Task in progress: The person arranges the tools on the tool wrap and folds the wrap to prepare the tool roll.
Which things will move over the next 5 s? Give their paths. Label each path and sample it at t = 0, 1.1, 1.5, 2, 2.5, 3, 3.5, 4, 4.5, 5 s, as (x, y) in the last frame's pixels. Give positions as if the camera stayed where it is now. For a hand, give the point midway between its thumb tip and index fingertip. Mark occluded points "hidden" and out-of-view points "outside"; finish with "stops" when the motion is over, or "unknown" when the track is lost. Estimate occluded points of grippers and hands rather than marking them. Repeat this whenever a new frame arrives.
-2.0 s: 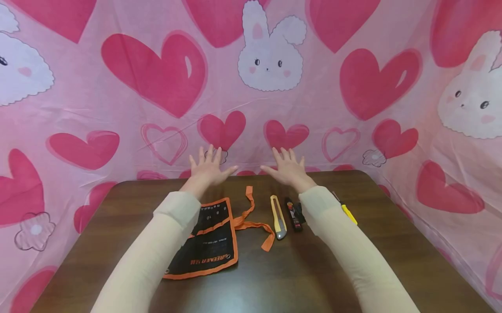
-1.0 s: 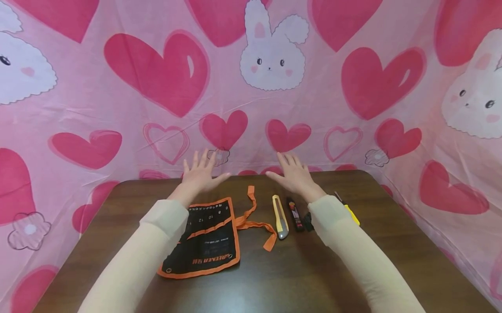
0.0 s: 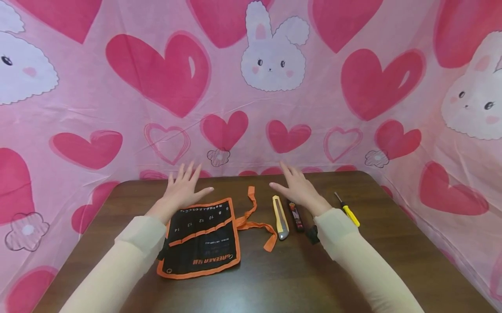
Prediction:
right hand: (275, 174) (278, 190) (279, 195) (279, 203) (278, 210) (277, 213) (277, 219) (278, 226) stops

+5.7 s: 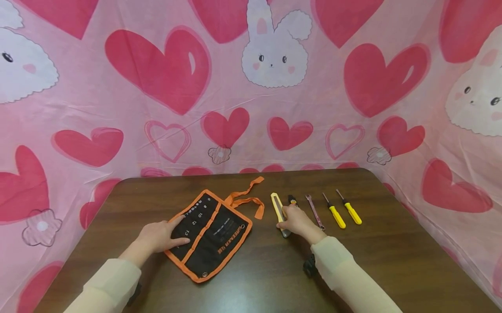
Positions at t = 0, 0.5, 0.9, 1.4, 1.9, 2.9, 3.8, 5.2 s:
yellow utility knife: (280, 214) (280, 214) (280, 214) (280, 214) (280, 214) (280, 214) (277, 208) (256, 218)
left hand: (183, 232) (186, 235) (188, 234) (186, 240) (189, 240) stops
right hand: (279, 224) (279, 224) (279, 224) (279, 223) (279, 224) (278, 221) (281, 217) (263, 224)

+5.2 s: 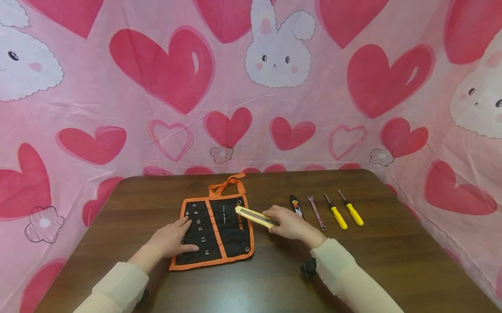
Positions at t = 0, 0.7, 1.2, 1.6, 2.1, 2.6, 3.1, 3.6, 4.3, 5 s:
yellow utility knife: (258, 218) (251, 232) (249, 240) (248, 244) (241, 247) (234, 248) (230, 249) stops
right hand: (265, 224) (259, 237) (259, 244) (258, 245) (249, 249) (240, 252) (232, 254) (231, 254) (240, 254) (233, 253)

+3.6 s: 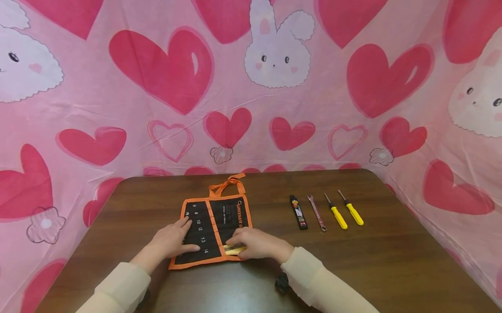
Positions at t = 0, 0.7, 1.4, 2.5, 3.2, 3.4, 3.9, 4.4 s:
right hand: (231, 254) (240, 254) (233, 254) (227, 252) (239, 233) (246, 226) (264, 212) (278, 205)

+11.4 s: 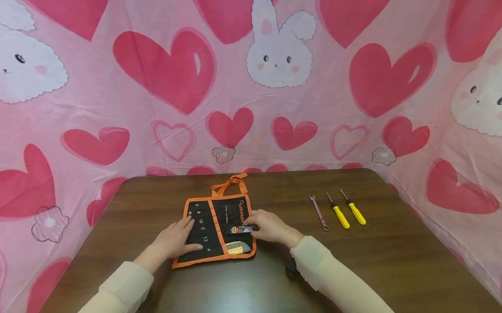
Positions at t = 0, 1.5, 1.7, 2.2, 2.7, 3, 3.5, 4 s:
slim black tool with printed label: (242, 230) (236, 232) (235, 233) (234, 237) stops
right hand: (246, 233) (241, 235) (240, 237) (238, 241) (236, 238) (234, 239) (228, 239) (243, 237)

